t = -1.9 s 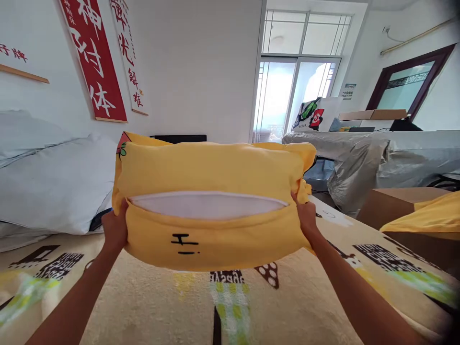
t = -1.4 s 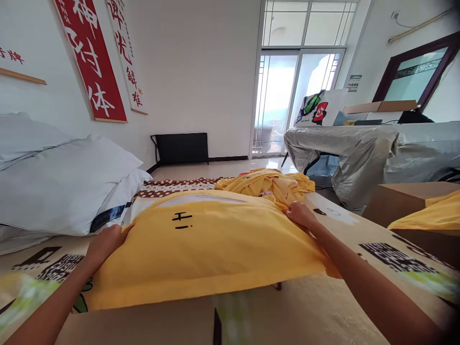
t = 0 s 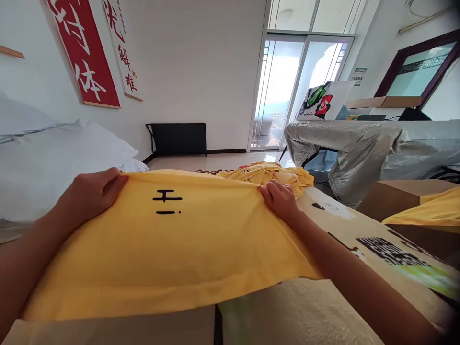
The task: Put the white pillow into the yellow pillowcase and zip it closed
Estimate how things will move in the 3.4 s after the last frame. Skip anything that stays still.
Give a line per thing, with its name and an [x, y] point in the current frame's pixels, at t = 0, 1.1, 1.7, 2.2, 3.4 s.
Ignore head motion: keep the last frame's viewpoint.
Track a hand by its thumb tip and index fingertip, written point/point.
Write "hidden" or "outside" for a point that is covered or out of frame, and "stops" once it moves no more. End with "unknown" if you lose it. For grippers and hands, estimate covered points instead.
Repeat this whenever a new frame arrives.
yellow pillowcase with Hi print: [187, 240] [185, 244] [200, 252] [192, 247] [201, 248]
left hand: [125, 181]/[115, 188] [159, 210]/[154, 216] [143, 215]/[141, 219] [157, 219]/[153, 225] [144, 222]/[144, 225]
right hand: [256, 187]/[267, 197] [256, 238]/[250, 232] [319, 268]/[331, 280] [267, 242]/[264, 247] [292, 249]/[283, 245]

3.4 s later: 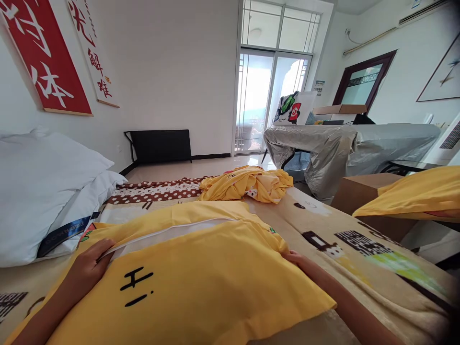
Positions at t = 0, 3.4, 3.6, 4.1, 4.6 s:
yellow pillowcase with Hi print: [187, 270] [183, 243] [187, 244] [199, 243] [201, 249]
white pillow: [172, 234] [161, 249] [162, 246] [160, 250] [158, 254]
left hand: [117, 248]/[118, 252] [226, 235]/[228, 215] [231, 232]/[229, 217] unknown
right hand: [280, 257]/[272, 253] [237, 205]/[230, 206] [239, 203]/[233, 202] [238, 202]/[233, 194] [243, 204]/[232, 193]

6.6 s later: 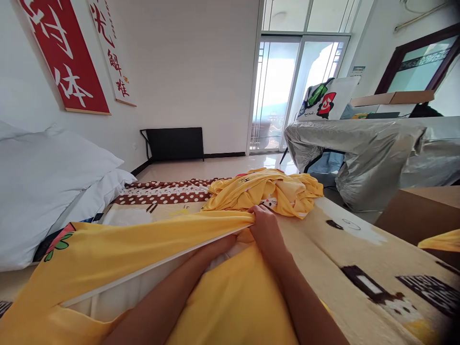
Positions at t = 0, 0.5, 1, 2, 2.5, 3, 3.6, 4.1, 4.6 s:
right hand: [257, 223]/[247, 213] [249, 225]/[242, 214] [256, 227]/[247, 213] [253, 227]/[243, 220] [249, 226]/[244, 222] [249, 226]/[240, 223] [243, 223]/[240, 219] [245, 226]/[237, 214] [252, 227]/[244, 222]

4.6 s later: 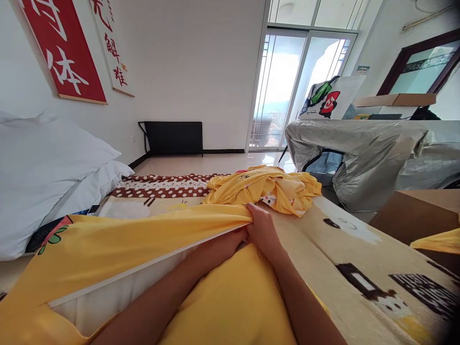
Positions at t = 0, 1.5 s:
left hand: [250, 239]/[258, 228] [243, 229]/[244, 219]
right hand: [252, 223]/[244, 218] [247, 223]/[234, 216]

